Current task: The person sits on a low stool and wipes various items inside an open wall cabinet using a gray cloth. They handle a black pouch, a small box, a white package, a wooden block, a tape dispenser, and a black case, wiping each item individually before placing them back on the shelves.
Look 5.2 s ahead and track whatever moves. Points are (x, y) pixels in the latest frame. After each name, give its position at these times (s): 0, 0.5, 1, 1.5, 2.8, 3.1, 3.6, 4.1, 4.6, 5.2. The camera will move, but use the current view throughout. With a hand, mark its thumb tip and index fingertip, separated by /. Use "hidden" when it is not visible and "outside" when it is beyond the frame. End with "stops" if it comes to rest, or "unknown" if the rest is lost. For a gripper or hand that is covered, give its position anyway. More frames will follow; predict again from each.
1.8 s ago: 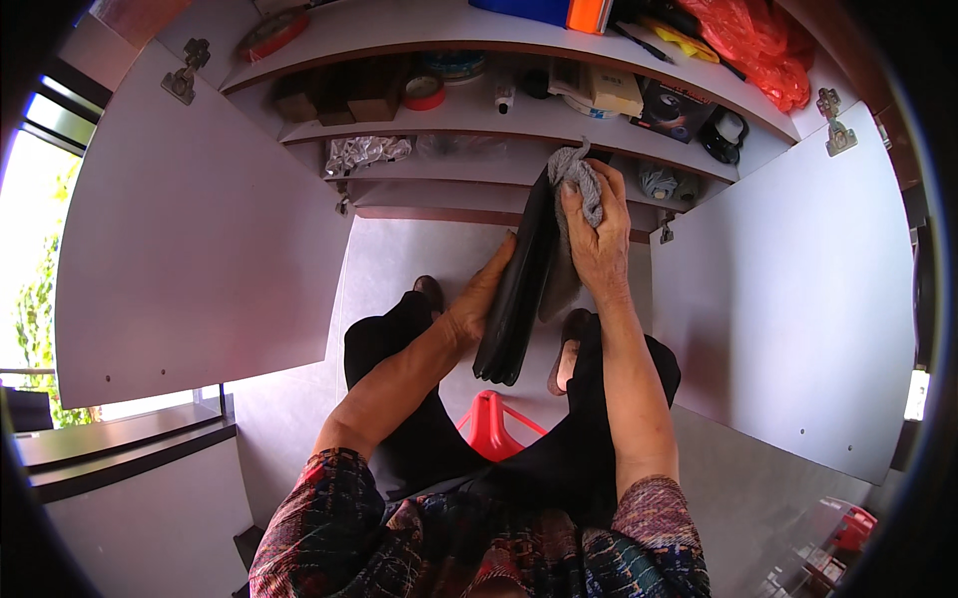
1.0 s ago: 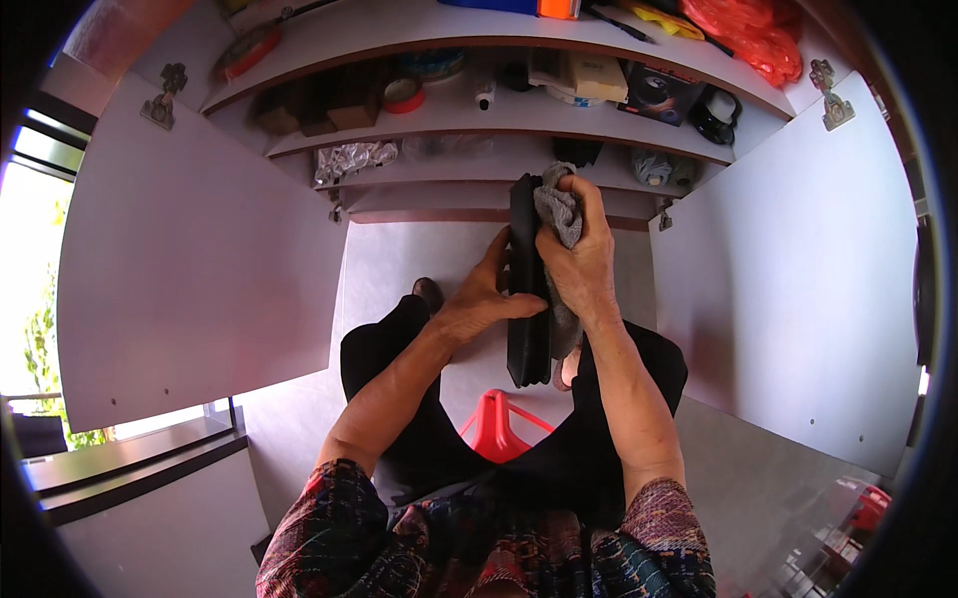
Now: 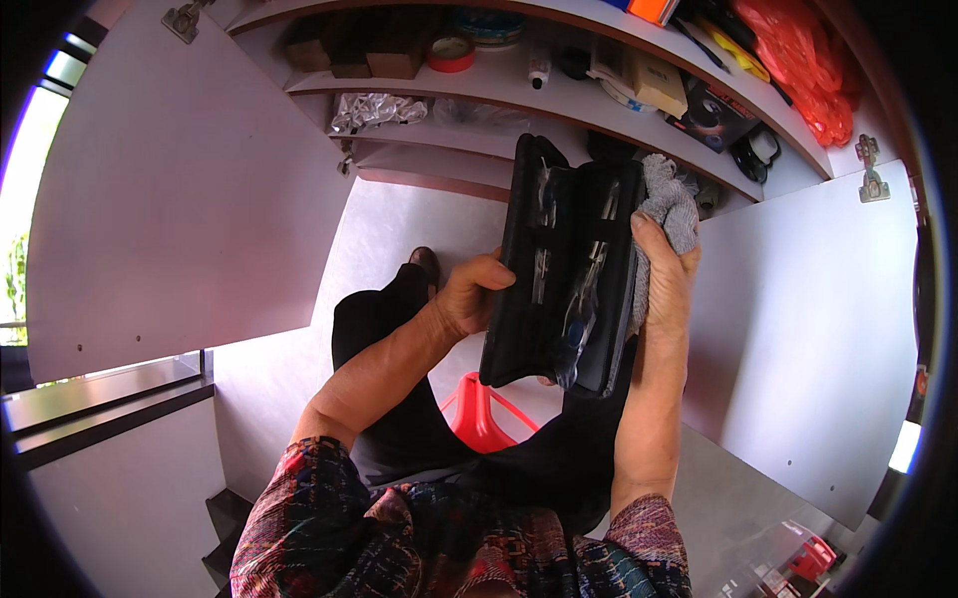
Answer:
black zippered scissors case: (564, 269) (565, 266) (563, 259) (567, 256) (554, 267) (523, 234) (539, 252) (521, 230) (510, 300) (498, 233)
gray cloth: (668, 212) (685, 216) (700, 220) (713, 231) (631, 172) (524, 207) (621, 201) (568, 225) (554, 195) (539, 221)
left hand: (497, 279)/(555, 244) (479, 288)/(552, 247) unknown
right hand: (635, 219)/(661, 186) (662, 222)/(662, 192) (685, 227)/(676, 190) (696, 245)/(696, 198) (602, 185)/(630, 148) (517, 254)/(525, 198) (593, 211)/(645, 165) (546, 241)/(580, 192) (528, 245)/(562, 183) (510, 237)/(530, 216)

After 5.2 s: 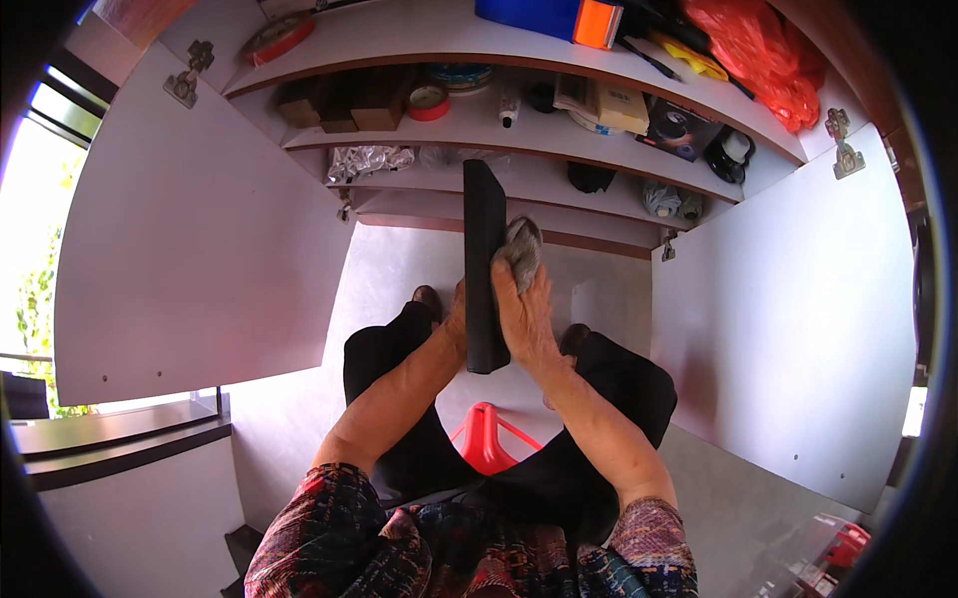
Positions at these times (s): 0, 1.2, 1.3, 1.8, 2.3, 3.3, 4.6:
black zippered scissors case: (485, 266) (500, 268) (501, 265) (461, 242) (438, 201) (467, 229) (372, 112)
gray cloth: (519, 251) (546, 226) (545, 232) (518, 326) (521, 322) (527, 327) (496, 290)
left hand: (477, 254)/(507, 260) (501, 281)/(518, 270) (501, 280)/(509, 270) (440, 237)/(464, 224) (439, 228)/(438, 220) (464, 258)/(462, 251) (357, 129)/(363, 120)
right hand: (491, 269)/(512, 248) (541, 222)/(547, 193) (542, 209)/(531, 205) (493, 315)/(494, 294) (507, 326)/(506, 305) (506, 311)/(506, 304) (494, 264)/(491, 247)

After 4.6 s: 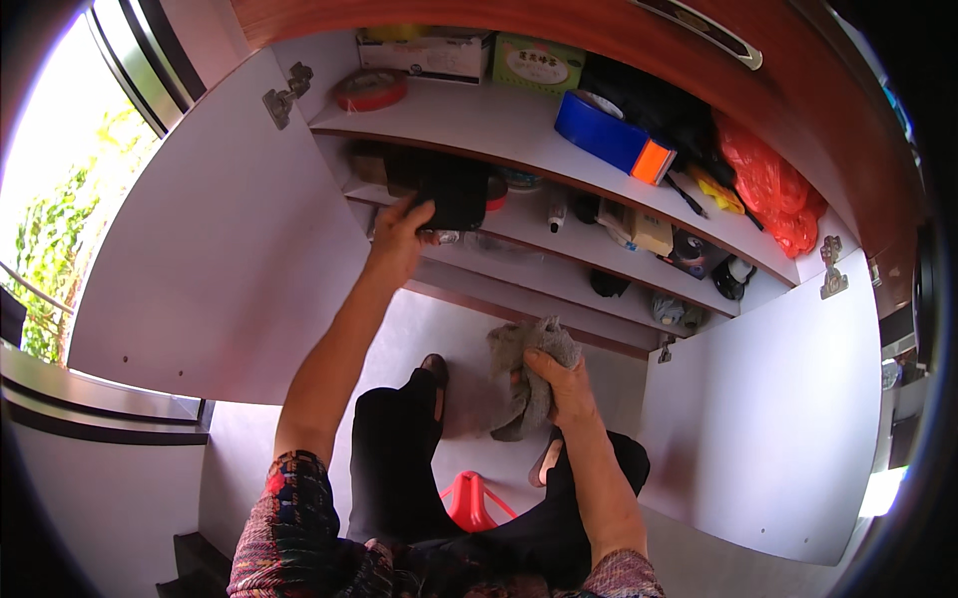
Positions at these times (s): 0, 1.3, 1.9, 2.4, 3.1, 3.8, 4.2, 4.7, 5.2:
black zippered scissors case: (445, 191) (415, 172) stops
gray cloth: (527, 374) (541, 372) (553, 369) (560, 366) (573, 366) (581, 369) (584, 372) (588, 371) (576, 367)
blue and orange tape dispenser: (614, 138) (614, 138) (614, 138) (614, 138) (614, 138) (614, 138) (637, 161) (675, 164) (674, 164)
small green box: (536, 66) (536, 66) (551, 82) (534, 84) (523, 87) (552, 81) (552, 82) (552, 82) (539, 83)
left hand: (431, 204)/(434, 195) (493, 105)/(501, 77) (531, 69)/(545, 48) (554, 73)/(549, 45) (575, 69)/(555, 32) (607, 119)/(585, 66) (632, 186)/(629, 157) (687, 180)/(682, 145) (538, 92)/(548, 51)
right hand: (531, 352)/(528, 337) (543, 362)/(538, 346) (558, 358)/(552, 338) (566, 355)/(563, 340) (580, 355)/(575, 340) (587, 358)/(580, 343) (586, 358)/(583, 347) (591, 358)/(586, 346) (580, 359)/(575, 344)

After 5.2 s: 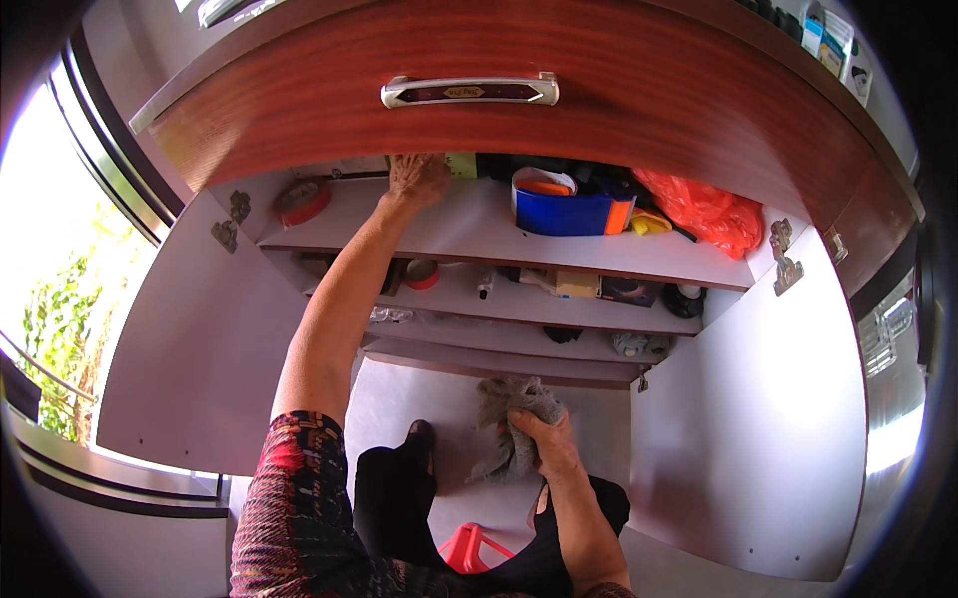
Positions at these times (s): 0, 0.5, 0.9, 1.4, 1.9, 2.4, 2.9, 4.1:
gray cloth: (513, 422) (515, 416) (519, 416) (516, 417) (535, 416) (508, 396) (525, 383) (475, 432)
small green box: (437, 166) (443, 170) (434, 176) (423, 208) (377, 204) (467, 398) (478, 406) (477, 397)
left hand: (449, 168)/(447, 127) (480, 157)/(476, 118) (478, 159)/(468, 122) (456, 212)/(418, 160) (424, 221)/(377, 158) (486, 446)/(458, 364) (510, 449)/(481, 379) (455, 375)/(475, 367)
right hand: (514, 415)/(511, 401) (510, 410)/(512, 400) (519, 408)/(518, 398) (514, 409)/(514, 400) (534, 405)/(532, 388) (484, 430)/(506, 386) (501, 407)/(520, 371) (468, 460)/(465, 424)

